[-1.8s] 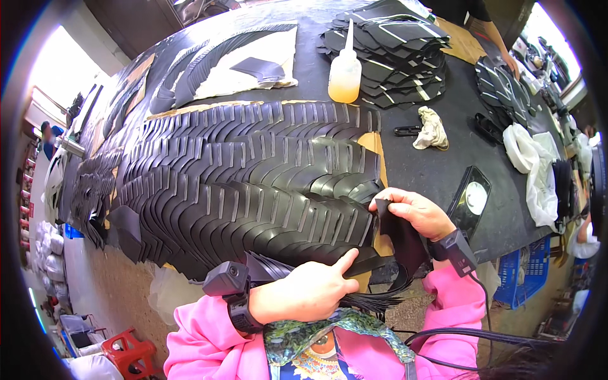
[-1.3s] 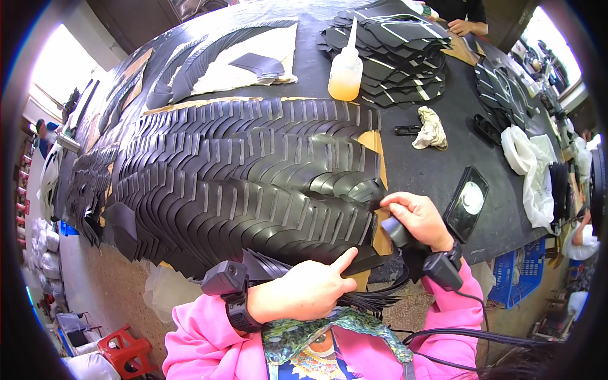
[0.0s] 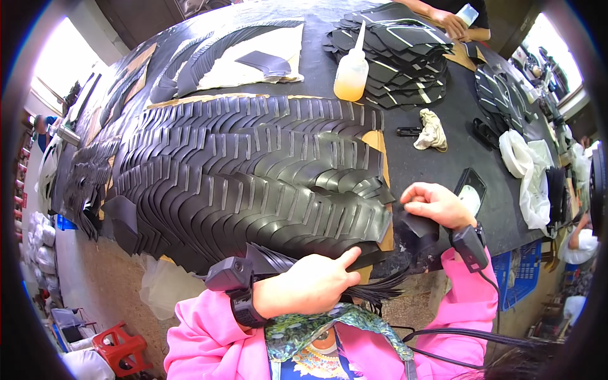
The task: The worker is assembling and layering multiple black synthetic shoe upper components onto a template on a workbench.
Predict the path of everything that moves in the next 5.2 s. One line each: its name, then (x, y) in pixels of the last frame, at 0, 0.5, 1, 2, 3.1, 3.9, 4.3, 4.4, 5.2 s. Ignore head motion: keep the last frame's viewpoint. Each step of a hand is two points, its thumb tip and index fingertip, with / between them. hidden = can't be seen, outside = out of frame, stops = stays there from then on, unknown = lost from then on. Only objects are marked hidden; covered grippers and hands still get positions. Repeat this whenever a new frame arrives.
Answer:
stack of curved black shoe upper pieces: (309, 281) (311, 278) (313, 287) (310, 269) (307, 268) (342, 296) (319, 267) (320, 260) (312, 252)
curved black shoe upper piece: (418, 228) (441, 276) (402, 258) (397, 258) (394, 253) (394, 251) (395, 265) stops
left hand: (332, 291)/(346, 282) (335, 289)/(352, 283) (329, 301)/(344, 296) (341, 287)/(344, 284) (344, 286)/(346, 283) (299, 309)/(330, 296) (311, 290)/(317, 255) (318, 287)/(320, 251) (322, 290)/(312, 238)
right hand: (407, 208)/(403, 204) (469, 243)/(475, 229) (393, 232)/(396, 223) (389, 235)/(393, 227) (389, 235)/(397, 225) (376, 267)/(375, 225) (385, 306)/(392, 298) (355, 324)/(354, 319) (345, 298)/(342, 286)

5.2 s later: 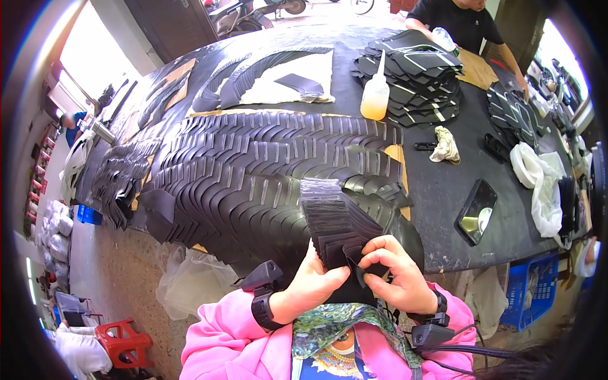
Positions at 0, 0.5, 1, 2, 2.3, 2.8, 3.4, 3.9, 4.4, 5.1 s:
stack of curved black shoe upper pieces: (340, 237) (337, 239) (355, 307) (363, 274) (363, 274) (363, 274) (366, 279) (331, 239) (339, 241) (332, 247)
curved black shoe upper piece: (359, 258) (391, 257) (403, 249) (400, 240) (398, 236) (397, 233) (399, 243) (399, 232) stops
left hand: (347, 271)/(340, 228) (338, 264)/(336, 236) (334, 314)/(359, 297) (358, 277)/(368, 269) (357, 277)/(367, 269) (357, 277)/(366, 270) (356, 280)/(368, 270) (323, 256)/(326, 221) (344, 265)/(344, 222) (312, 274)/(323, 257)
right hand: (367, 281)/(364, 268) (407, 251)/(407, 247) (409, 229)/(408, 221) (405, 233)/(405, 225) (404, 232)/(406, 217) (403, 228)/(398, 215) (386, 251)/(385, 223) (424, 240)/(428, 230) (356, 278)/(368, 249) (439, 238)/(433, 232)

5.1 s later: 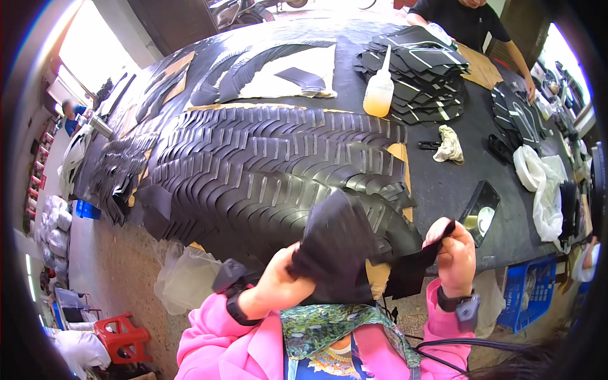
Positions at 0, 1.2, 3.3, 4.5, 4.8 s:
stack of curved black shoe upper pieces: (333, 249) (359, 286) (364, 280) (293, 236) (283, 237)
curved black shoe upper piece: (413, 266) (397, 256) (405, 255) stops
left hand: (311, 277)/(323, 260) (350, 274)/(360, 268) (335, 278)/(352, 273) (273, 265)/(293, 240) (267, 266)/(284, 243)
right hand: (442, 242)/(436, 236) (390, 231)/(392, 222) (479, 251)/(453, 219) (434, 220)/(448, 208) (461, 240)/(462, 227)

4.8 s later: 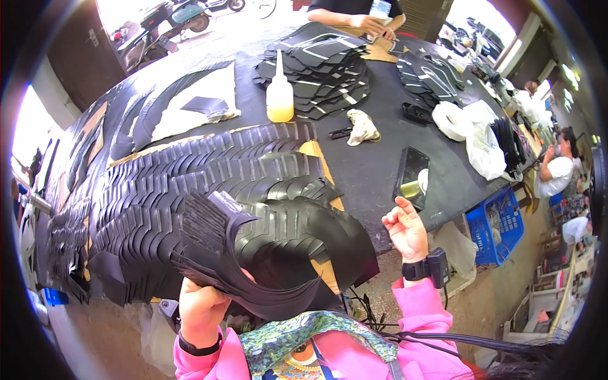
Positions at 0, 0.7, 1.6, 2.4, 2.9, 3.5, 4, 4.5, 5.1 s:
stack of curved black shoe upper pieces: (223, 266) (227, 267) (227, 278) (197, 294) (197, 289) (196, 284) (202, 281) (204, 282) (211, 283)
left hand: (220, 298)/(226, 271) (218, 296)/(224, 274) (186, 294)/(216, 250) (184, 316)/(184, 238) (192, 308)/(184, 235) (191, 302)/(183, 236) (196, 299)/(190, 233) (191, 290)/(201, 236) (245, 304)/(203, 246)
right hand: (401, 210)/(398, 198) (424, 221)/(405, 208) (433, 221)/(442, 211) (427, 233)/(429, 225) (428, 228)/(436, 222) (431, 221)/(434, 216) (413, 235)/(427, 219) (400, 254)/(400, 231) (257, 300)/(246, 275)

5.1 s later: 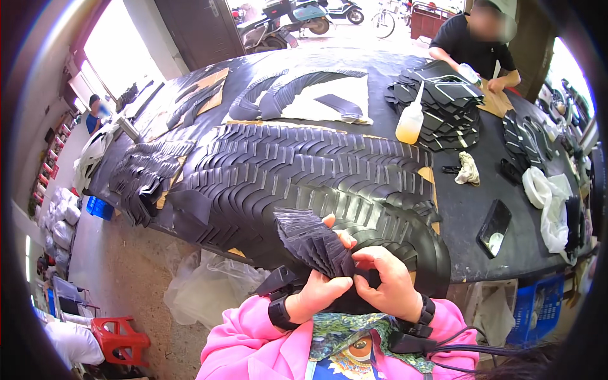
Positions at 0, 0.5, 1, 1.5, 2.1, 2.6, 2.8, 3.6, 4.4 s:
stack of curved black shoe upper pieces: (321, 252) (329, 254) (313, 262) (361, 286) (359, 277) (356, 272) (355, 272) (352, 227) (344, 248)
curved black shoe upper piece: (366, 275) (374, 279) (438, 260) (418, 258) (414, 259) (413, 257) (411, 256) (417, 262) (430, 251)
left hand: (348, 279)/(327, 218) (361, 276)/(332, 220) (334, 306)/(350, 246) (369, 313)/(387, 292) (378, 293)/(394, 271) (375, 290)/(391, 271) (376, 290)/(390, 271) (355, 269)/(367, 227) (367, 269)/(357, 227)
right hand: (353, 281)/(357, 255) (364, 285)/(361, 259) (444, 238)/(442, 228) (412, 243)/(415, 239) (415, 242)/(416, 238) (415, 239)/(420, 236) (414, 238)/(419, 237) (412, 246)/(410, 227) (369, 283)/(373, 256)

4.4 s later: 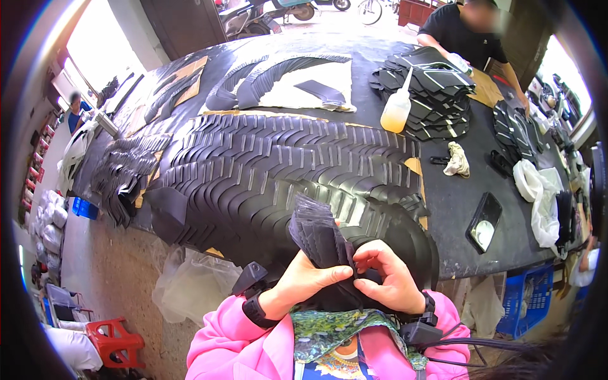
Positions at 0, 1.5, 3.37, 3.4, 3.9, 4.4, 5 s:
stack of curved black shoe upper pieces: (325, 249) (337, 272) (313, 250) (312, 251) (315, 248) (314, 247) (340, 280)
curved black shoe upper piece: (361, 275) (395, 252) (410, 247) (410, 247) (410, 247) (410, 247) hidden
curved black shoe upper piece: hidden hidden hidden hidden (347, 267) (350, 278) (390, 249)
left hand: (350, 271)/(339, 225) (356, 285)/(369, 270) (330, 268)/(338, 247) (330, 270)/(339, 248) (340, 276)/(332, 230) (334, 275)/(333, 235) (345, 292)/(362, 271)
right hand: (353, 285)/(357, 257) (392, 236)/(395, 229) (338, 289)/(343, 264) (335, 286)/(341, 262) (354, 280)/(347, 260) (357, 270)/(358, 261) (384, 231)/(387, 229)

